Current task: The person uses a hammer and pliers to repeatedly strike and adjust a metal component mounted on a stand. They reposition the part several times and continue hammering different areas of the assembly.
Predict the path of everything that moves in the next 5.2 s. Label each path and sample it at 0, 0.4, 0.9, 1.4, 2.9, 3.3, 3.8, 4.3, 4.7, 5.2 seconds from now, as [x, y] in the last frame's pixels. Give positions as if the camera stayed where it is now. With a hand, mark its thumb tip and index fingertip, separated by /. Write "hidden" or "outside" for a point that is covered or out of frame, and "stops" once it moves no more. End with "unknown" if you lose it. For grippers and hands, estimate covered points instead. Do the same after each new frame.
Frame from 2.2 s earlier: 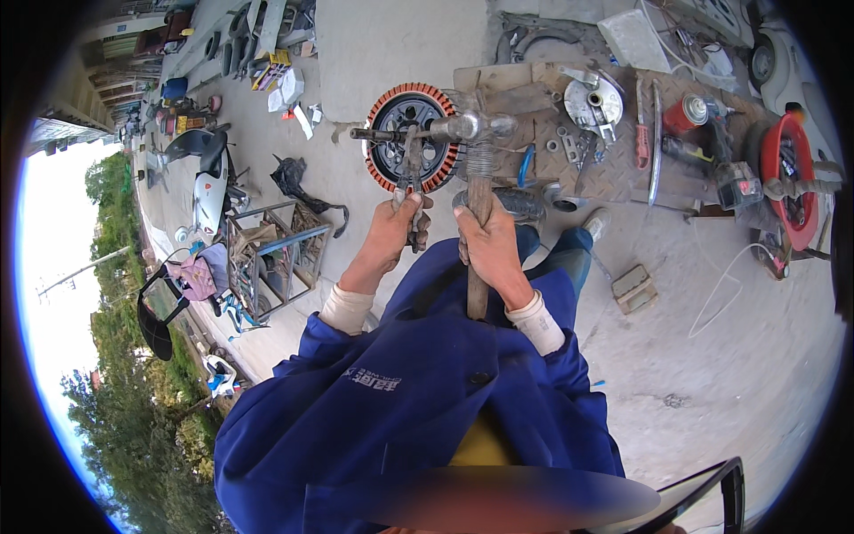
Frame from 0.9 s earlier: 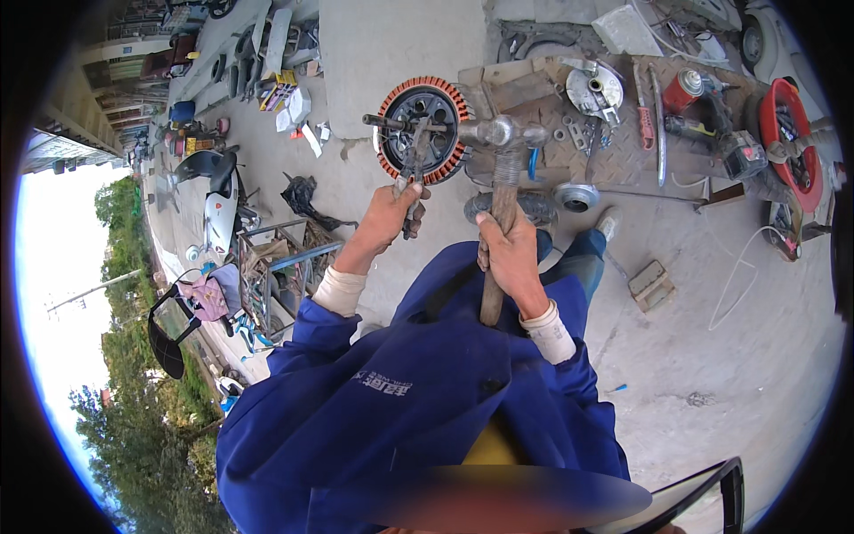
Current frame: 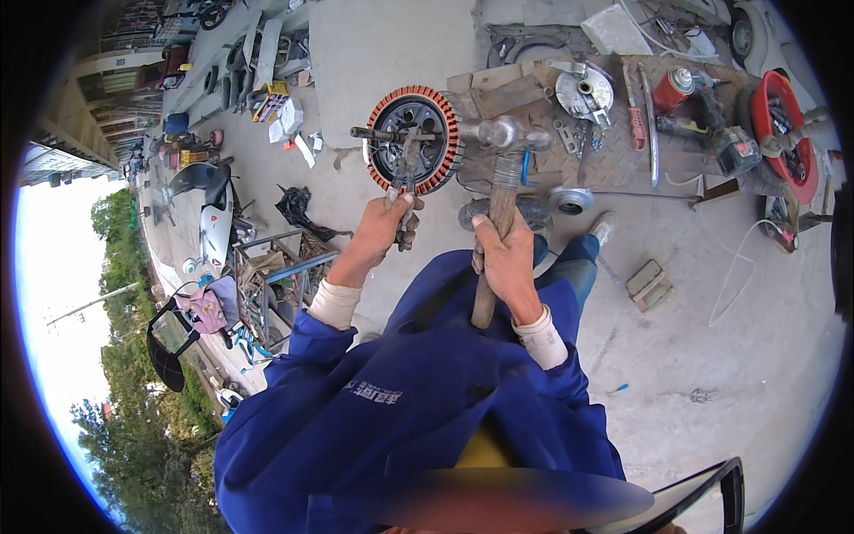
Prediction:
ball-peen hammer with wooden handle: [503, 194] [472, 193] [499, 199] [492, 197] [523, 168] [491, 175] [510, 175] [493, 176] [558, 159] [532, 160]
locking pliers clamping a metal punch: [404, 180] [403, 178] [406, 181] [404, 180] [411, 179] [410, 186] [411, 179] [411, 178] [412, 180] [427, 178]
left hand: [410, 195]/[419, 209] [408, 195]/[419, 210] [412, 200]/[419, 213] [409, 196]/[417, 209] [416, 194]/[430, 209] [417, 199]/[431, 214] [419, 195]/[430, 209] [418, 192]/[433, 207] [419, 195]/[434, 208] [435, 192]/[448, 204]
right hand: [479, 217]/[485, 213] [454, 220]/[459, 217] [472, 223]/[478, 218] [466, 222]/[472, 213] [494, 193]/[499, 191] [472, 203]/[475, 199] [486, 200]/[492, 199] [474, 202]/[477, 195] [510, 178]/[517, 177] [509, 188]/[515, 187]

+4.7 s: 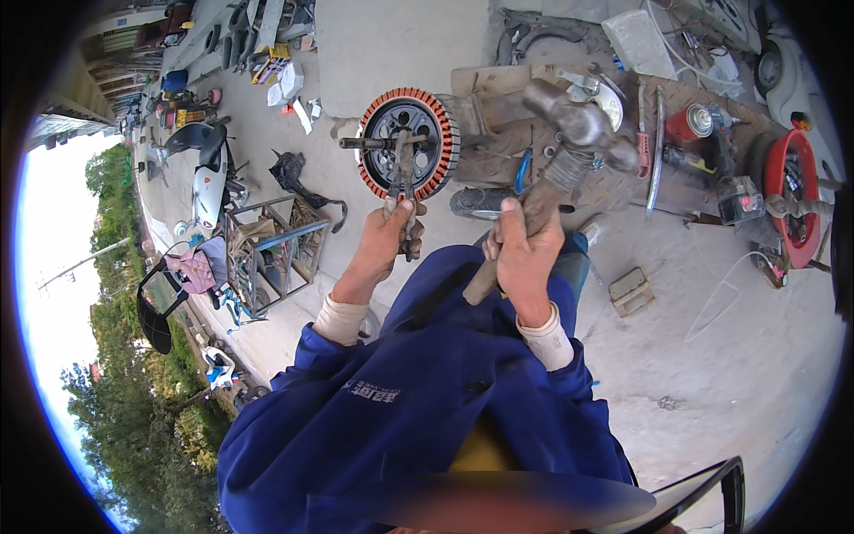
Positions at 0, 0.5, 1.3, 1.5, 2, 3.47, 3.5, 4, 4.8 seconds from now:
ball-peen hammer with wooden handle: [551, 190] [524, 184] [529, 168] [522, 167] [502, 157] [508, 148] [516, 141] [504, 149] [505, 160]
left hand: [407, 200]/[422, 213] [423, 200]/[437, 211] [425, 189]/[441, 202] [427, 191]/[442, 203] [427, 193]/[444, 205] [428, 193]/[447, 206] [429, 193]/[447, 206] [428, 199]/[445, 211] [424, 197]/[439, 209]
right hand: [499, 204]/[506, 201] [497, 211]/[504, 209] [516, 203]/[518, 200] [510, 202]/[512, 197] [490, 188]/[493, 183] [493, 180]/[496, 176] [499, 173]/[503, 170] [489, 182]/[490, 176] [489, 190]/[497, 191]

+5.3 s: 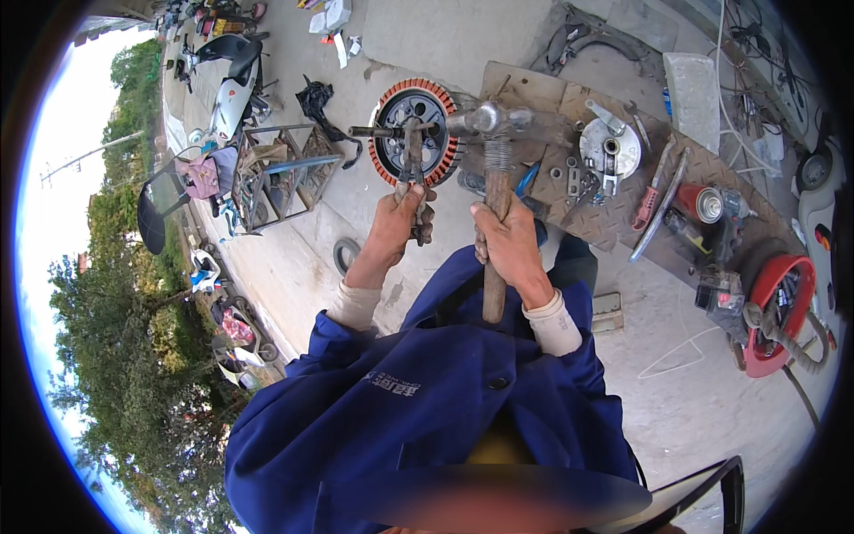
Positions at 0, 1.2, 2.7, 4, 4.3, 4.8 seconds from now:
ball-peen hammer with wooden handle: [496, 183] [502, 174] [558, 175] [637, 254] [651, 250] [664, 243]
locking pliers clamping a metal punch: [412, 171] [414, 172] [413, 172] [461, 229] [498, 220] [497, 221]
left hand: [418, 185]/[431, 198] [419, 185]/[434, 201] [418, 187]/[433, 201] [471, 240]/[477, 249] [505, 234]/[497, 251] [507, 237]/[505, 255]
right hand: [473, 208]/[481, 208] [486, 194]/[492, 196] [508, 186]/[515, 190] [641, 275]/[653, 261] [654, 265]/[666, 247] [661, 256]/[682, 239]

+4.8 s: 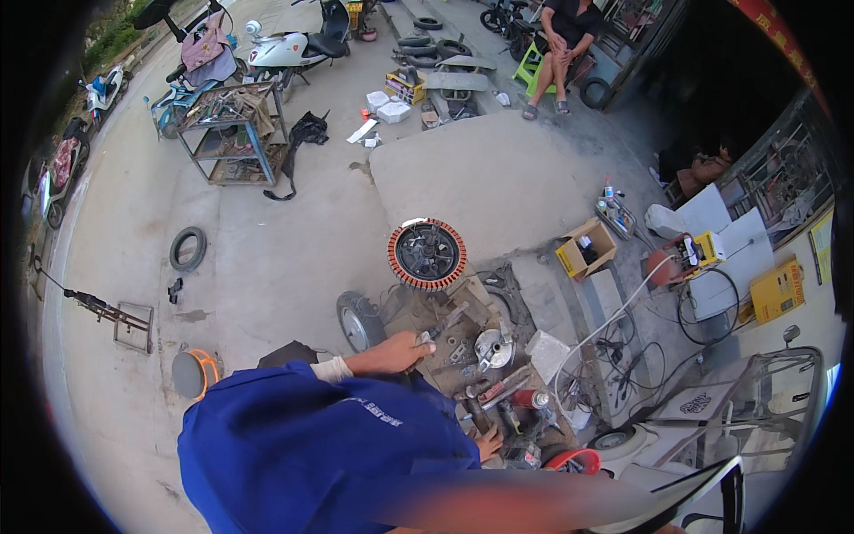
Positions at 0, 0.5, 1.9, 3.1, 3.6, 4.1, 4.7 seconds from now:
locking pliers clamping a metal punch: [432, 334] [410, 290] [389, 294] [390, 296] [394, 296] [442, 337] [470, 375]
left hand: [434, 346]/[415, 357] [411, 304]/[403, 298] [383, 306]/[388, 282] [384, 310]/[397, 280] [393, 308]/[400, 281] [427, 361]/[431, 340] [436, 327]/[432, 317]
right hand: [472, 431]/[495, 425] [455, 447]/[474, 449] [440, 444]/[453, 447] [429, 453]/[438, 458] [463, 411]/[467, 409] [470, 329]/[479, 321] [514, 358]/[509, 354]

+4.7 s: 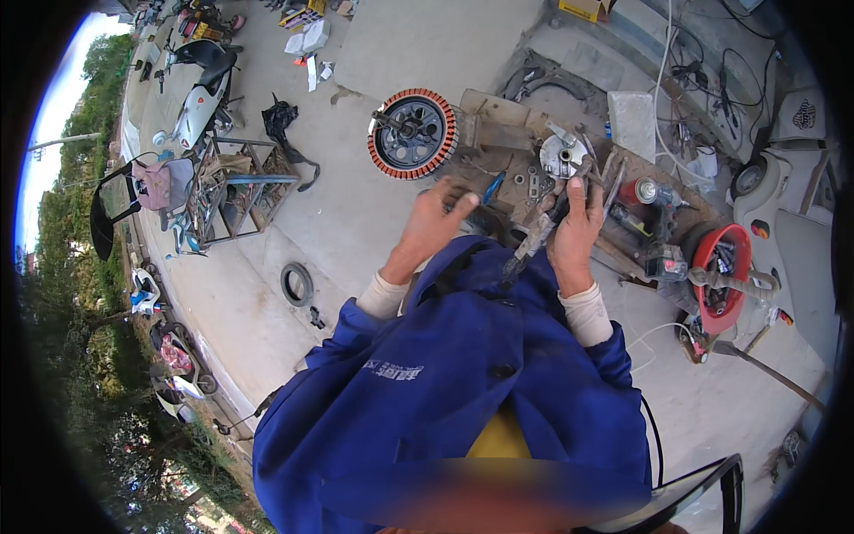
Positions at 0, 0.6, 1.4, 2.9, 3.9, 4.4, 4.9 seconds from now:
locking pliers clamping a metal punch: [540, 230] [581, 238] [593, 257] [527, 246] [426, 214] [425, 213] [410, 183]
left hand: [473, 199]/[467, 188] [406, 130]/[389, 134] [403, 135]/[390, 132] [495, 250]/[502, 223] [430, 241]/[432, 224] [423, 232]/[424, 234] [410, 206]/[416, 206]
right hand: [576, 178]/[570, 174] [613, 200]/[606, 197] [627, 220]/[620, 211] [556, 201]/[550, 196] [463, 189]/[467, 177] [462, 189]/[466, 183] [526, 215]/[548, 201]

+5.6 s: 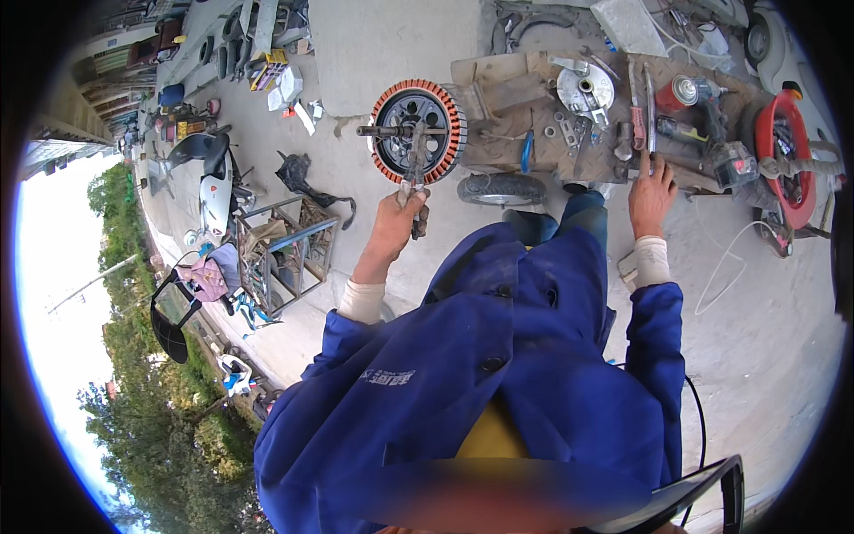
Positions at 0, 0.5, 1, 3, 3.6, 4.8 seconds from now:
ball-peen hammer with wooden handle: [654, 164] [653, 166] [623, 192] [483, 174] [487, 177] [513, 180]
right hand: [645, 177]/[647, 150] [645, 164]/[646, 148] [614, 185]/[618, 187] [468, 175]/[474, 181] [473, 176]/[479, 180] [493, 170]/[498, 177]

